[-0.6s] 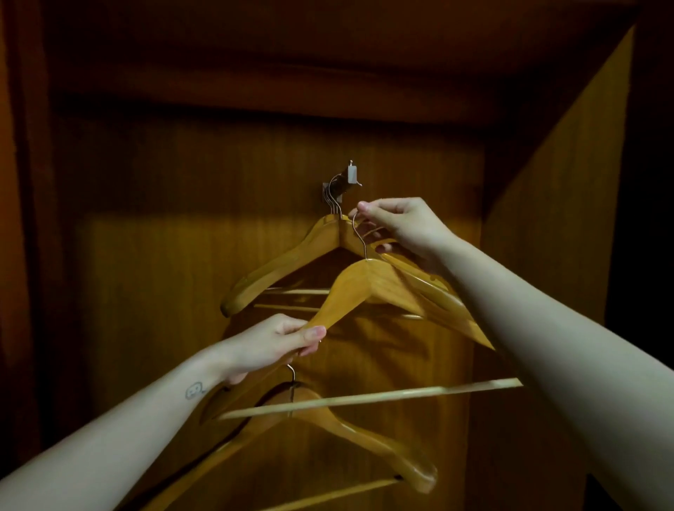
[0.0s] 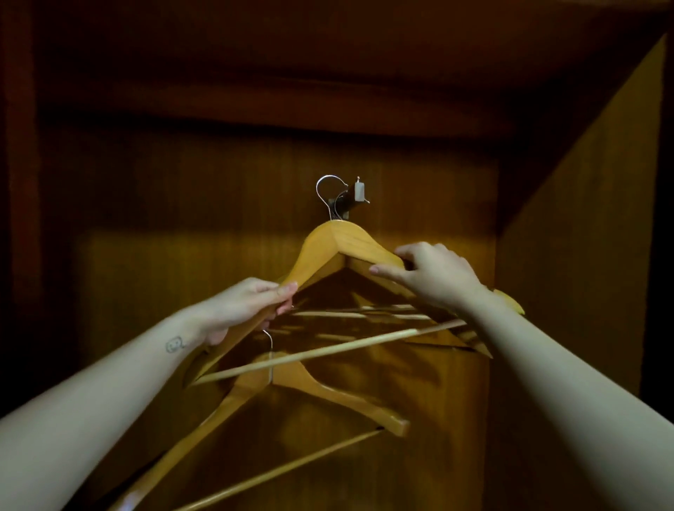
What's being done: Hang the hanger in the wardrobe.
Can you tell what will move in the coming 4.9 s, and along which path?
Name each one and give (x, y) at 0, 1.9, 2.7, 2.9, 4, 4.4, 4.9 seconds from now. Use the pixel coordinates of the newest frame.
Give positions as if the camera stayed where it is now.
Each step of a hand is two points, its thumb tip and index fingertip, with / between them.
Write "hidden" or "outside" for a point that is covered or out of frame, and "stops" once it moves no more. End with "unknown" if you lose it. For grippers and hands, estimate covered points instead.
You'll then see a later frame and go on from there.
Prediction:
wooden hanger with pale crossbar: (340, 241) (359, 245) stops
wooden hanger with metal center strip: (272, 376) (268, 496) outside (306, 468) (333, 251) (343, 245) (350, 250)
left hand: (304, 284)/(281, 316) (274, 432)/(279, 438) (293, 430)/(307, 434) (285, 376)/(298, 376) (269, 298)/(280, 265) (284, 281)/(295, 247) (293, 287)/(300, 249)
right hand: (370, 266)/(388, 264) (421, 292)/(428, 269) outside outside (390, 308)/(397, 286) (395, 296)/(400, 277) (402, 303)/(403, 277)

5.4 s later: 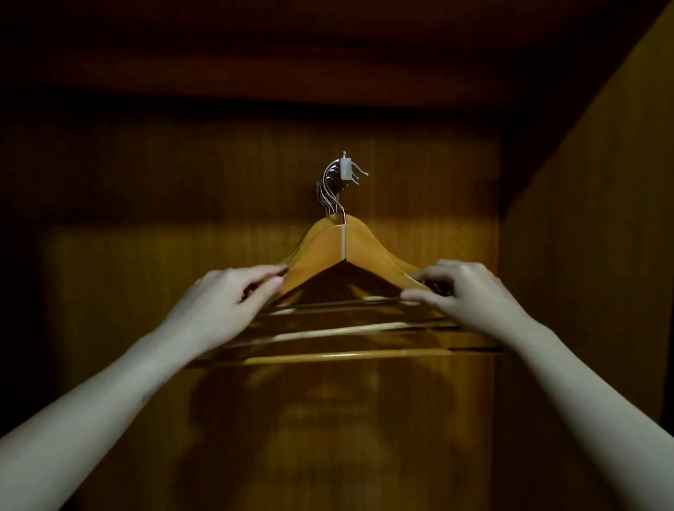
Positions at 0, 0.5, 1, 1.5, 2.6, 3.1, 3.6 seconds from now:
left hand: (279, 279)/(291, 258) (277, 277)/(285, 269) (296, 292)/(292, 274) (276, 261)/(281, 264) (261, 279)/(266, 281) (261, 281)/(267, 280) (255, 260)/(264, 260)
right hand: (405, 293)/(408, 278) (402, 260)/(400, 283) (388, 279)/(391, 280) (398, 252)/(391, 267) (392, 263)/(387, 266) (394, 267)/(386, 264) (398, 236)/(394, 239)

